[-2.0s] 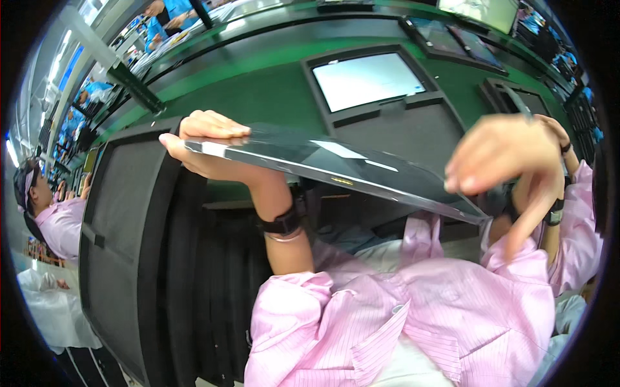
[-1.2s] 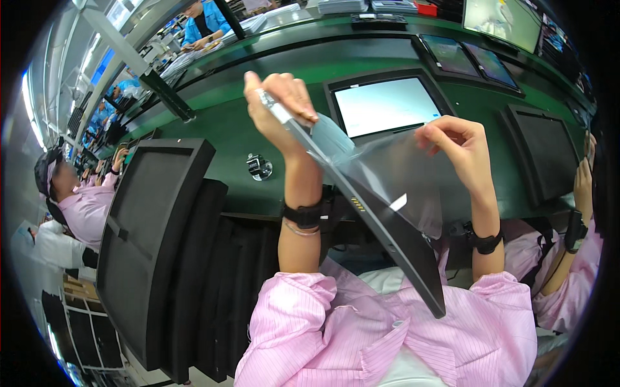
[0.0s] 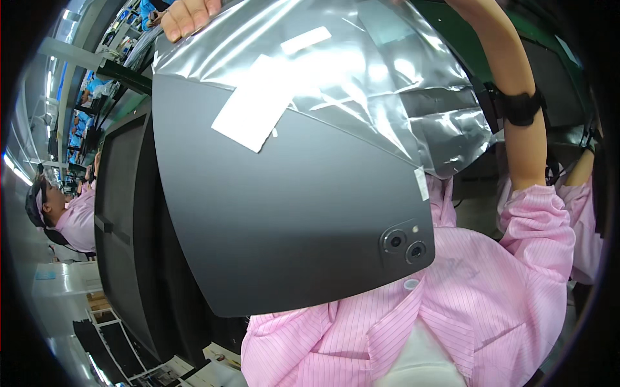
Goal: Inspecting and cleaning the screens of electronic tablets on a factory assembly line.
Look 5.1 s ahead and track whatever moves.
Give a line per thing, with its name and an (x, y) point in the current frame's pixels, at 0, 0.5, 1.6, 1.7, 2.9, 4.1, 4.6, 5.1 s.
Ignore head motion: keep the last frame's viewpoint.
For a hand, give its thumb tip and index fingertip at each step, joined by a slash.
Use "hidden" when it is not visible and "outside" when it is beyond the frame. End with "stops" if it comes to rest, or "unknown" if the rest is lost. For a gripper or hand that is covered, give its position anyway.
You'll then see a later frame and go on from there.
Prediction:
grey tablet in clear film: (295, 160) (305, 137) (301, 125) (306, 123) (320, 133) (506, 81) (459, 111) (458, 118)
black two-slot foam tray: (408, 55) (408, 55) (408, 55) (408, 55) (416, 78) hidden (400, 89) (400, 89)
left hand: (183, 34)/(181, 26) (168, 30)/(176, 28) (177, 72)/(186, 57) (179, 74)/(187, 59) (219, 67)/(229, 66) (276, 78)/(329, 56) (371, 111)/(376, 88) (333, 81)/(315, 67)
right hand: outside outside (470, 176)/(446, 126) (480, 165)/(452, 121) (501, 150)/(498, 155) (548, 49)/(534, 62) (519, 58)/(497, 67) (515, 94)/(508, 111)

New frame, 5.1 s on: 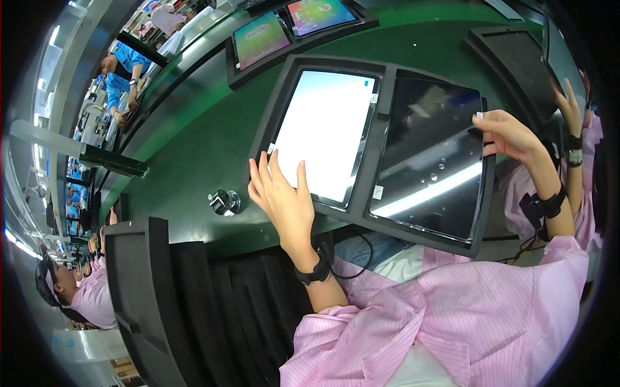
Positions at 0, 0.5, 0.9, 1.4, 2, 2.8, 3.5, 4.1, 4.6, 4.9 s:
grey tablet in clear film: (325, 135) (325, 133) (319, 127) (317, 104) (349, 111) (357, 140) (355, 142) (364, 146) (366, 147) (360, 162)
left hand: (299, 163)/(277, 152) (289, 164)/(270, 152) (302, 176)/(236, 166) (301, 181)/(288, 164) (291, 216)/(323, 171) (371, 263)/(291, 193) (380, 263)/(282, 225) (352, 303)/(325, 262) (355, 296)/(315, 225) (232, 185)/(265, 151)
right hand: (480, 106)/(477, 126) (360, 94)/(355, 75) (330, 72)/(337, 60) outside (362, 33)/(349, 54) (369, 40)/(357, 54) (368, 44)/(361, 61) (391, 49)/(381, 63) (388, 52)/(376, 67) (398, 93)/(384, 87)

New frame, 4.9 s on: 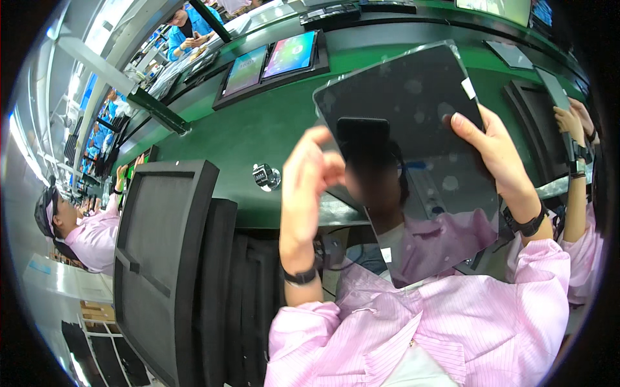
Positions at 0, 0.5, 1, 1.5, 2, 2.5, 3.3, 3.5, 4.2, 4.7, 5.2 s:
grey tablet in clear film: (412, 164) (410, 161) (514, 180) (525, 188) (524, 183) (548, 181) (520, 196) (532, 185) (479, 119) (393, 144) (366, 158)
left hand: (313, 147)/(342, 131) (279, 112)/(317, 117) (404, 163)/(401, 187) (364, 210)/(359, 236) (394, 128)/(391, 166) (528, 252)/(500, 261) unknown
right hand: (455, 117)/(443, 112) (451, 109)/(441, 114) (446, 74)/(463, 139) (462, 78)/(492, 154) (479, 50)/(498, 100) (523, 54)/(508, 78) (525, 73)/(500, 118) (507, 59)/(487, 105) (436, 53)/(471, 81) (502, 192)/(519, 172) (491, 238)/(505, 204)

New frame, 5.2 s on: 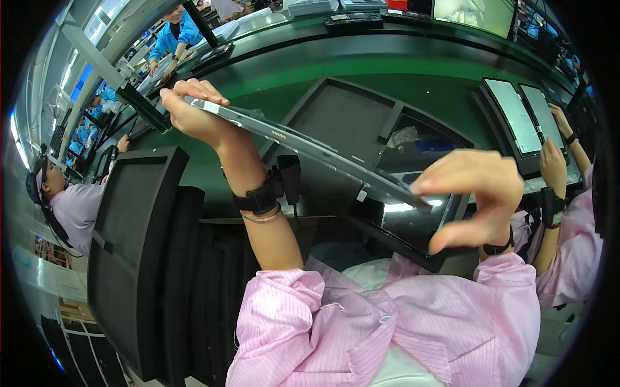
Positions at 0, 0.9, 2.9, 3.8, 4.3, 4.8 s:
grey tablet in clear film: (310, 150) (320, 182) (290, 192) (283, 185) (299, 195) (293, 191)
left hand: (163, 91)/(199, 98) (187, 58)/(224, 87) (173, 124)/(176, 109) (179, 124)/(186, 114) (198, 124)/(200, 116) (183, 116)/(194, 116)
right hand: (418, 210)/(424, 173) (394, 97)/(399, 109) (333, 73)/(337, 88) (311, 242)/(276, 230) (334, 299)/(298, 300) (319, 295)/(285, 256)

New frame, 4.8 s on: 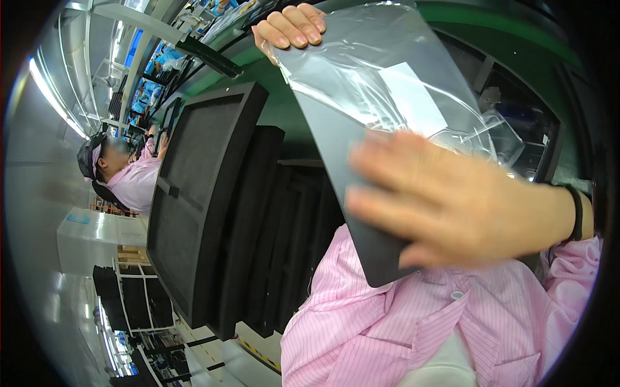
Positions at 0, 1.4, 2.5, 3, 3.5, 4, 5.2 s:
grey tablet in clear film: (387, 131) (388, 145) (374, 119) (368, 139) (371, 130) (341, 132) (389, 86)
left hand: (259, 48)/(274, 46) (256, 61)/(277, 58) (237, 56)/(246, 37) (232, 67)/(236, 63) (243, 63)/(247, 56) (201, 79)/(221, 80) (266, 41)/(280, 40)
right hand: (411, 251)/(386, 202) (434, 71)/(453, 77) outside/(451, 14) (412, 7)/(433, 26) outside/(457, 9) (415, 242)/(425, 218) (539, 137)/(518, 82)

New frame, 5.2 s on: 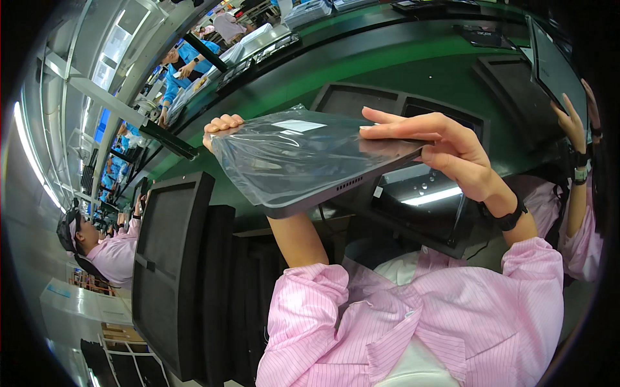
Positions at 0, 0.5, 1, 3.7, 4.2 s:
grey tablet in clear film: (310, 155) (338, 144) (365, 76) (341, 138) (341, 138)
left hand: (208, 133)/(217, 131) (227, 124)/(236, 125) (254, 120)/(262, 116) unknown
right hand: (428, 161)/(389, 123) (451, 167)/(425, 128) (420, 126)/(410, 96) (564, 171)/(562, 165) (505, 191)/(500, 177)

